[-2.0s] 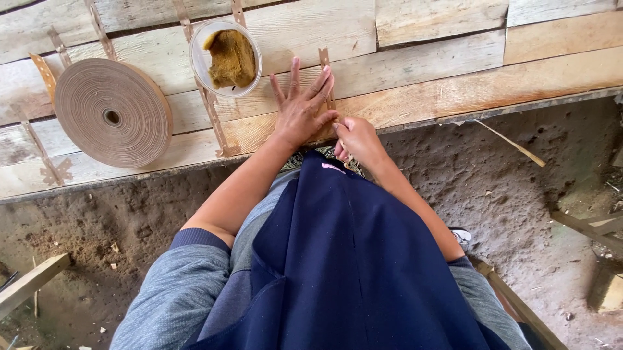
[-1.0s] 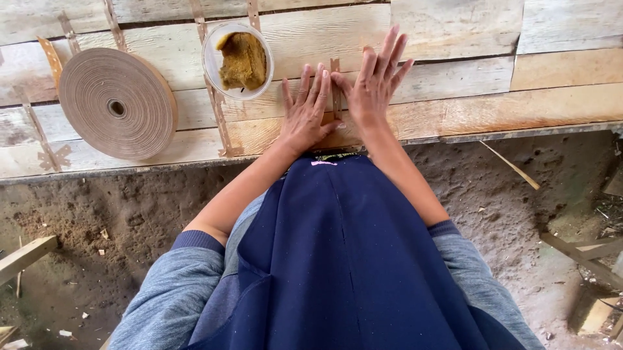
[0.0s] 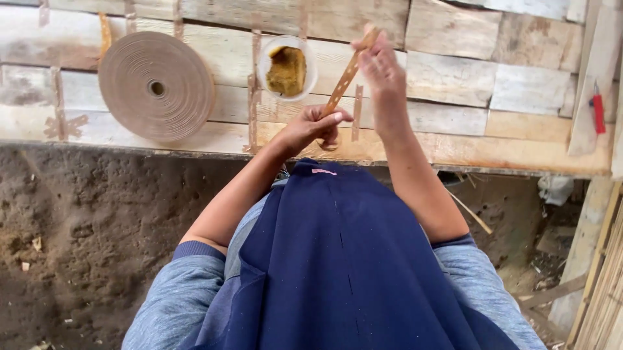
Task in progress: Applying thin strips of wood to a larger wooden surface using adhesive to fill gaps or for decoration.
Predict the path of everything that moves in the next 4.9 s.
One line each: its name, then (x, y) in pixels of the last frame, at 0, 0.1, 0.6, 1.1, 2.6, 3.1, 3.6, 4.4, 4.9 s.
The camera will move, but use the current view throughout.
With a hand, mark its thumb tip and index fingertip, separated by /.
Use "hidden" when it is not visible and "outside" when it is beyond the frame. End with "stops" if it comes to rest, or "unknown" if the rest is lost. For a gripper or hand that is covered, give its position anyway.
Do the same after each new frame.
perforated brown tape strip: (345, 80) (335, 61) (297, 52) (297, 36) (386, 56) outside outside outside outside
left hand: (340, 118)/(348, 119) (309, 110)/(318, 116) (262, 87)/(268, 106) (262, 84)/(265, 96) outside outside outside outside outside
right hand: (360, 58)/(353, 49) (357, 34)/(347, 28) (352, 13)/(372, 9) (268, 108)/(270, 71) (395, 58)/(389, 70) (399, 11)/(394, 19) outside outside outside

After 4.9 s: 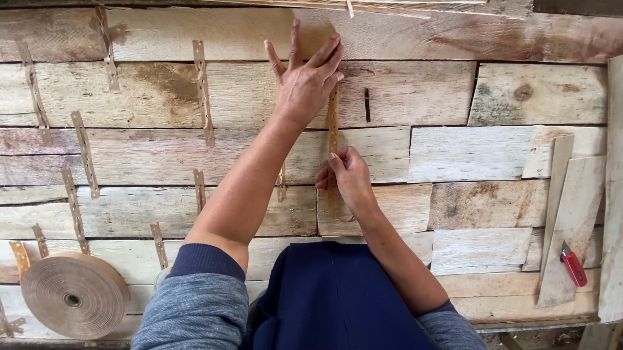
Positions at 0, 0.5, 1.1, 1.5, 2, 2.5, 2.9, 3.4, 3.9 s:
perforated brown tape strip: (333, 112) (334, 116) (336, 111) (333, 105) (337, 96) (337, 86) stops
perforated brown tape strip: hidden hidden hidden hidden hidden (374, 81) (376, 29) (374, 46) (373, 62)
left hand: (342, 74)/(342, 46) (339, 93)/(348, 66) (340, 113)/(347, 79) (342, 128)/(341, 89) (347, 145)/(345, 92) (345, 144)/(330, 79) (344, 138)/(336, 76) (343, 139)/(338, 78) (345, 143)/(334, 75)
right hand: (332, 154)/(332, 161) (332, 155)/(331, 161) (332, 155)/(334, 159) (330, 153)/(329, 157) (333, 151)/(329, 153) (350, 92)/(376, 76) (331, 54)/(376, 34) (333, 39)/(389, 9) (332, 85)/(374, 62)

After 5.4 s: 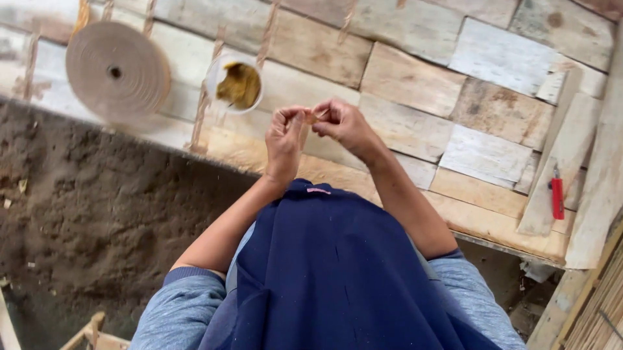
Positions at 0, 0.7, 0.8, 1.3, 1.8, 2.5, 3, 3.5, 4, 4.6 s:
perforated brown tape strip: (311, 118) (254, 93) (255, 94) (253, 96) (252, 96) (247, 86) (272, 102) (346, 98) (374, 90) (371, 85)
left hand: (303, 109)/(306, 107) (248, 98)/(244, 85) (250, 96)/(247, 88) (237, 93)/(239, 86) (234, 93)/(239, 88) (212, 73)/(207, 67) (278, 91)/(277, 71) (349, 65)/(354, 67) (382, 58)/(383, 57) (379, 50)/(382, 49)
right hand: (318, 128)/(316, 114) (248, 109)/(245, 85) (247, 114)/(249, 87) (238, 121)/(262, 98) (232, 119)/(251, 84) (248, 116)/(263, 81) (305, 101)/(308, 73) (342, 134)/(338, 130) (370, 123)/(378, 121) (366, 112)/(396, 93)

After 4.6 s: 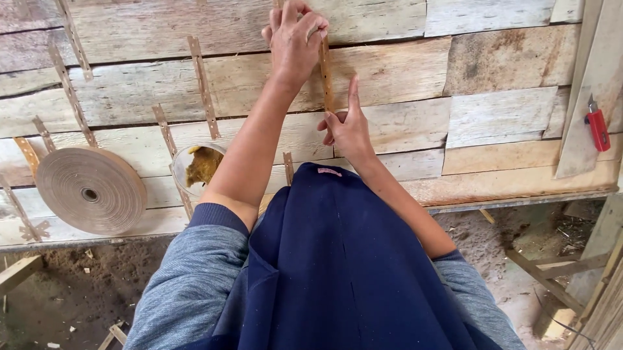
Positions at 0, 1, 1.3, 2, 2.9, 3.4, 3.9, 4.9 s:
left hand: (322, 30)/(324, 29) (324, 28)/(316, 3) (330, 66)/(330, 40) (335, 81)/(330, 38) (339, 99)/(331, 37) (330, 96)/(323, 35) (336, 107)/(316, 35) (338, 106)/(318, 33)
right hand: (329, 116)/(359, 77) (326, 115)/(359, 76) (325, 115)/(360, 78) (332, 123)/(345, 103) (326, 124)/(339, 128) (328, 71)/(350, 36) (318, 42)/(350, 21) (328, 63)/(349, 27)

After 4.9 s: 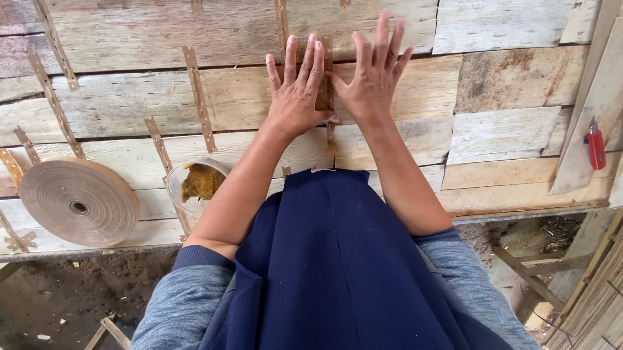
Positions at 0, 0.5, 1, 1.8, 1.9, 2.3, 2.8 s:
left hand: (337, 120)/(318, 46) (337, 101)/(333, 57) (330, 117)/(334, 50) (338, 115)/(317, 43) (335, 116)/(315, 43) (336, 122)/(313, 44) (338, 119)/(319, 40)
right hand: (327, 73)/(351, 39) (319, 103)/(351, 62) (318, 125)/(344, 80) (332, 97)/(352, 73) (328, 92)/(347, 63) (319, 58)/(346, 37) (323, 35)/(355, 29)

